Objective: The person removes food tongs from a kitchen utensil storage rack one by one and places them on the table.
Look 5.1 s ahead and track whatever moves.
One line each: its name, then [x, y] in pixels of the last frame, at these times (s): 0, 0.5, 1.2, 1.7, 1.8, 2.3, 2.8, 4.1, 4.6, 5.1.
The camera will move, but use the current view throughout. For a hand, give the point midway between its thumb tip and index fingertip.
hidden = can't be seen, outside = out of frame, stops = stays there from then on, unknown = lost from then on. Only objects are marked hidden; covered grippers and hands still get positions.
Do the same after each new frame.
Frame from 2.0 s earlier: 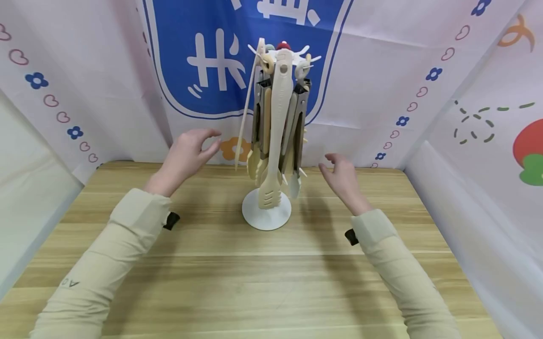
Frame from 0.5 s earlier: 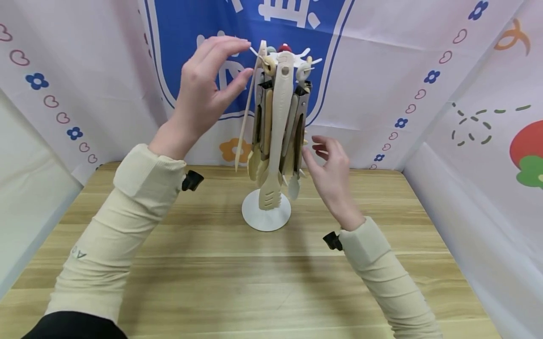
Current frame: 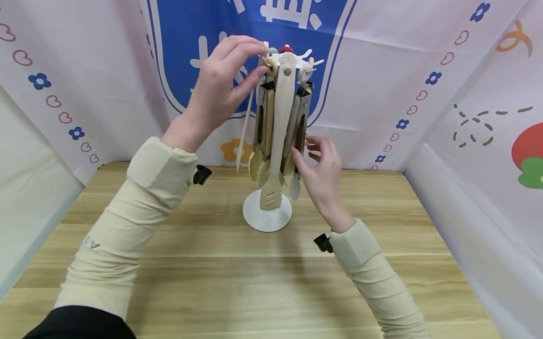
steel tongs with white tips: [296, 133] [296, 133] [295, 135] [297, 137] [299, 136] [313, 136] [329, 147] [342, 178] [340, 197] [339, 212]
right hand: [292, 144] [286, 150] [284, 158] [288, 158] [289, 158] [298, 160] [316, 167] [334, 185] [332, 200] [328, 211]

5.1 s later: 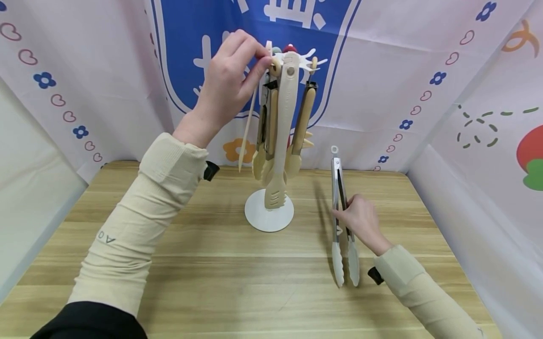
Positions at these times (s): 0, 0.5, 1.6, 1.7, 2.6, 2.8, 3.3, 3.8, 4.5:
steel tongs with white tips: [342, 213] [339, 223] [338, 230] stops
right hand: [331, 211] [329, 221] [325, 224] [325, 224] [320, 186] [317, 173] [315, 144] [311, 128] [299, 124]

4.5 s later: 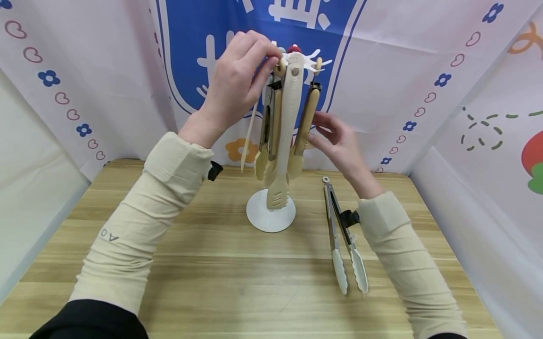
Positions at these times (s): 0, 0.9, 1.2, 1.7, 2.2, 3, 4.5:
small steel tongs with beige grips: [306, 121] [305, 121] [306, 121] [312, 117] [319, 115] [330, 127] [360, 157]
right hand: [302, 125] [296, 126] [297, 126] [302, 123] [307, 122] [318, 129] [350, 153]

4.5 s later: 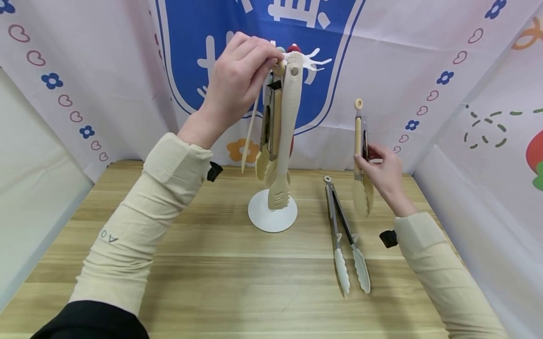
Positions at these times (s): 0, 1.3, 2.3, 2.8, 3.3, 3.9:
small steel tongs with beige grips: [361, 156] [373, 196] [366, 206] [364, 211] [362, 213] [362, 216]
right hand: [351, 152] [361, 189] [354, 200] [353, 206] [351, 208] [351, 210]

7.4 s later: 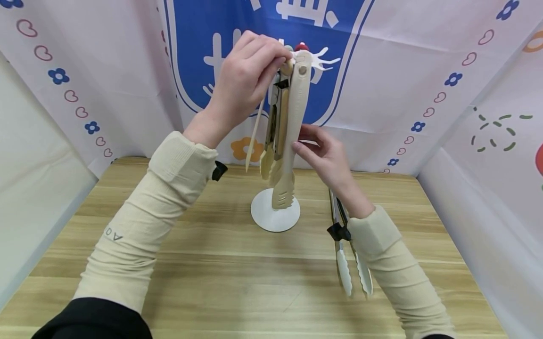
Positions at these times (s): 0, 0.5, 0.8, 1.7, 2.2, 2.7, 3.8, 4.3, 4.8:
cream plastic slotted tongs: [293, 131] [293, 131] [293, 131] [295, 130] [296, 130] [297, 132] [321, 148] [335, 160] [350, 166]
right hand: [288, 137] [282, 141] [282, 143] [284, 142] [285, 142] [287, 144] [310, 158] [324, 166] [339, 168]

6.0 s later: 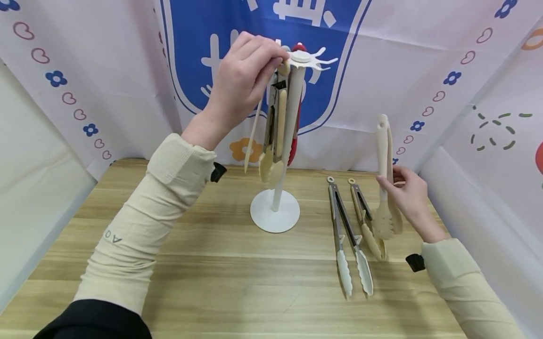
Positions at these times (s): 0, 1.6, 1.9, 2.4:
cream plastic slotted tongs: [386, 178] [397, 206] [396, 211] [392, 217]
right hand: [375, 172] [386, 198] [383, 204] [380, 213]

